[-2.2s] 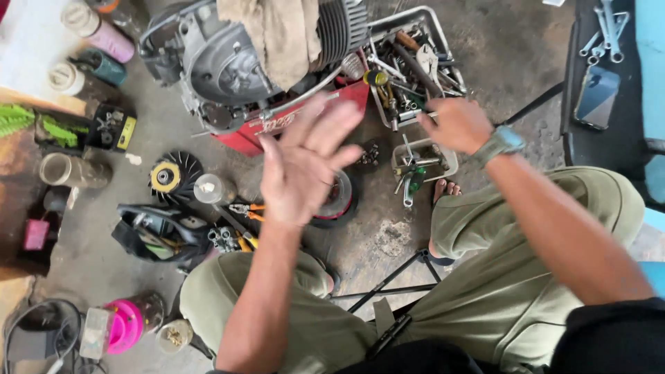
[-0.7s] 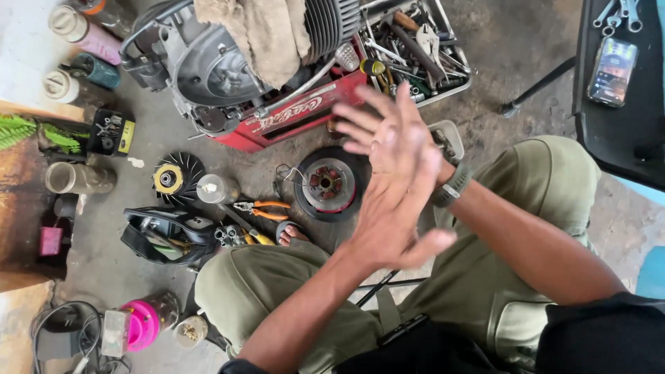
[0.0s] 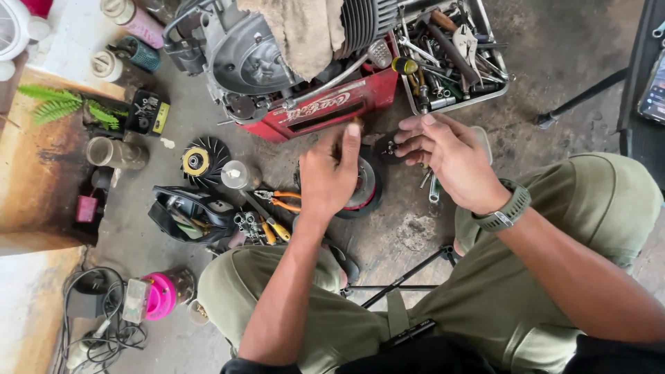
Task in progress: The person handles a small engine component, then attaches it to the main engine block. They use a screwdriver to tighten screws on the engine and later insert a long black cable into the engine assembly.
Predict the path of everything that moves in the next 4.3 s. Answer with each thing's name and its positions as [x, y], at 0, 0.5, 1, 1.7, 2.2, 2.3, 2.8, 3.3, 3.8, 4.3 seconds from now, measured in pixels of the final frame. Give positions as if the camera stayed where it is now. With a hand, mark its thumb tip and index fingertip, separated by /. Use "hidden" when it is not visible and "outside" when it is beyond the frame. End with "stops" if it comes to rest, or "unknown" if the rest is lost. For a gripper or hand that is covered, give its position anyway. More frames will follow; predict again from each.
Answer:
beige cloth rag: [299, 33] outside [392, 193] [358, 199] [336, 210] [334, 215] [340, 254] [342, 258] [384, 144] [452, 135]
left hand: [348, 125]/[352, 126] [321, 67]/[315, 82] [397, 193]/[382, 176] [360, 190]/[332, 179] [332, 197]/[321, 185] [324, 200]/[316, 188] [299, 212]/[303, 198] [313, 195]/[330, 179] [311, 219]/[336, 211] [284, 203]/[299, 194]
right hand: [427, 116]/[402, 123] [428, 114]/[408, 117] [414, 134]/[370, 141] [371, 209]/[345, 183] [352, 254]/[337, 216] [350, 248]/[336, 217] [349, 239]/[361, 231] [351, 230]/[368, 233] [395, 135]/[402, 144] [468, 124]/[474, 112]

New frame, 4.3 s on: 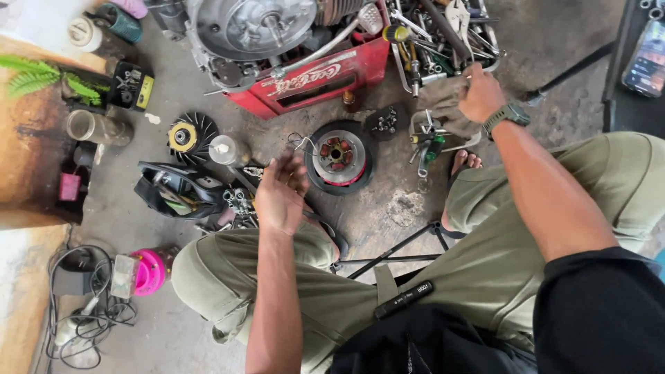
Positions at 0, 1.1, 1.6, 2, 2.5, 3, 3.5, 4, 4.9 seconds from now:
beige cloth rag: [445, 102] [450, 120] stops
orange-handled screwdriver: [257, 206] [257, 206] [257, 206] [257, 206] [257, 206] [257, 206] [257, 206] [257, 209] [272, 157]
left hand: [273, 161]/[289, 153] [301, 167]/[311, 162] [295, 137]/[308, 134] [302, 136]/[312, 134] [370, 212]/[365, 192] [321, 238]/[310, 219] [254, 228]/[237, 211] [198, 219]/[179, 209] [228, 137]/[222, 107]
right hand: [461, 88]/[467, 76] [351, 143]/[339, 133] [417, 126]/[419, 115] [429, 164]/[419, 147] [391, 153]/[391, 144] [277, 201]/[272, 196] [254, 225]/[247, 219] [261, 221]/[256, 220] [263, 143]/[272, 144]

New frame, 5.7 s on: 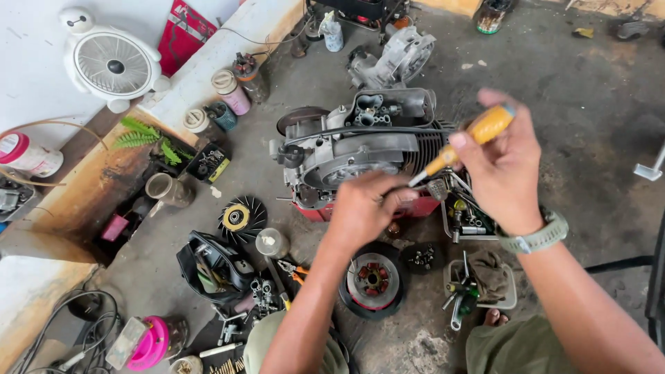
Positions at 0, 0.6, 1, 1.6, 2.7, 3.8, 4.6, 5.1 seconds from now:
orange-handled screwdriver: [476, 133] [417, 55] [406, 61] [394, 53] [388, 65] hidden hidden [503, 180]
left hand: [416, 193]/[413, 185] [375, 98]/[380, 93] [371, 97]/[376, 94] [371, 98]/[374, 91] [374, 98]/[376, 98] [370, 102]/[361, 110] [378, 101]/[375, 104] [434, 221]/[435, 215]
right hand: [457, 137]/[477, 103] [406, 63]/[414, 36] [396, 70]/[402, 35] [385, 63]/[386, 31] [389, 38]/[388, 63] unknown

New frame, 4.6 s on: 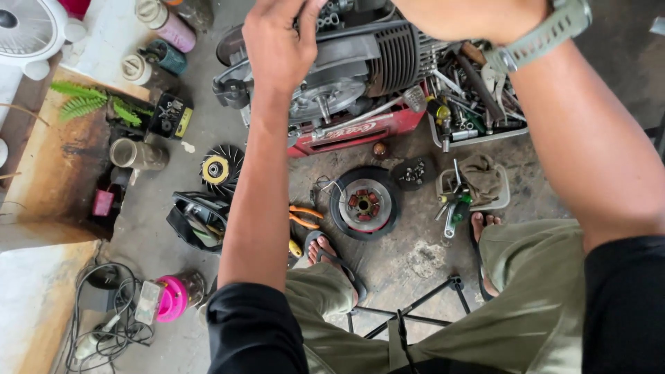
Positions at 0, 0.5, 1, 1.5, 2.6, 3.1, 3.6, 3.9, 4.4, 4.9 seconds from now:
orange-handled screwdriver: hidden [494, 78] [486, 144] hidden hidden hidden hidden hidden hidden hidden
black and yellow screwdriver: [437, 109] [437, 109] [436, 115] [413, 171] [355, 193] [359, 189] [372, 193] [380, 125] outside outside
left hand: outside/[315, 1] [417, 143]/[417, 135] [445, 113]/[438, 121] [415, 178]/[408, 162] [360, 184]/[357, 182] [369, 189]/[359, 186] [373, 187]/[359, 189] [312, 202]/[324, 180] [317, 22]/outside outside

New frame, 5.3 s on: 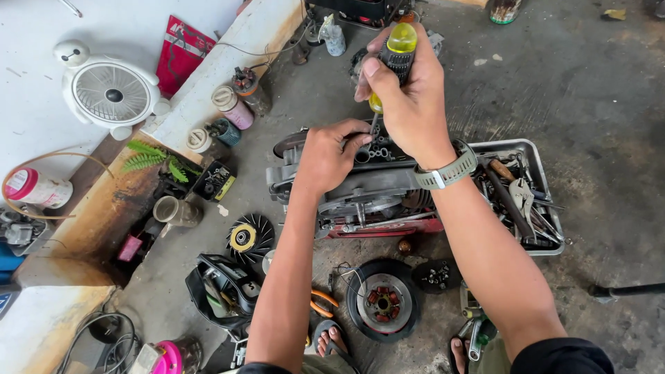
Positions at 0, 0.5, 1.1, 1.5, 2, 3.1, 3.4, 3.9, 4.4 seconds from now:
black and yellow screwdriver: [393, 66] [392, 66] [389, 64] [371, 60] [377, 60] [412, 52] [405, 53] [382, 59] [376, 62]
left hand: [370, 136]/[370, 131] [371, 139]/[372, 131] [371, 138]/[371, 134] [362, 134]/[371, 135] [359, 134]/[370, 138] [318, 103]/[322, 129] [334, 118]/[306, 76] [355, 138]/[362, 127] [359, 138]/[362, 129]
right hand: [371, 57]/[374, 55] [373, 51]/[377, 59] [369, 53]/[371, 65] [347, 55]/[363, 28] [346, 49]/[376, 16] [407, 25]/outside [386, 27]/outside [355, 51]/[379, 17] [347, 58]/[371, 22]

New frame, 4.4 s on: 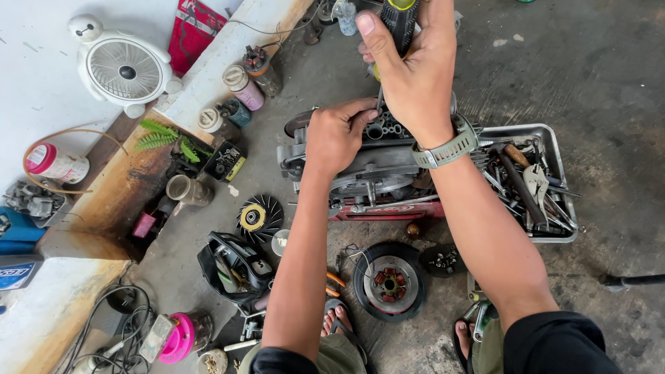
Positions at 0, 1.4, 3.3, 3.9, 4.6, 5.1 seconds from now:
black and yellow screwdriver: [397, 25] [415, 35] hidden [512, 139] [508, 141] [561, 136]
grey metal engine block: [372, 164] [372, 164] [376, 167] [388, 170] [379, 156] [381, 161]
left hand: [373, 113]/[377, 103] [377, 111]/[382, 103] [399, 119]/[389, 119] [438, 146]/[426, 135] [485, 128]/[485, 143] [498, 128]/[506, 132]
right hand: [367, 20]/outside [394, 22]/[399, 1] unknown

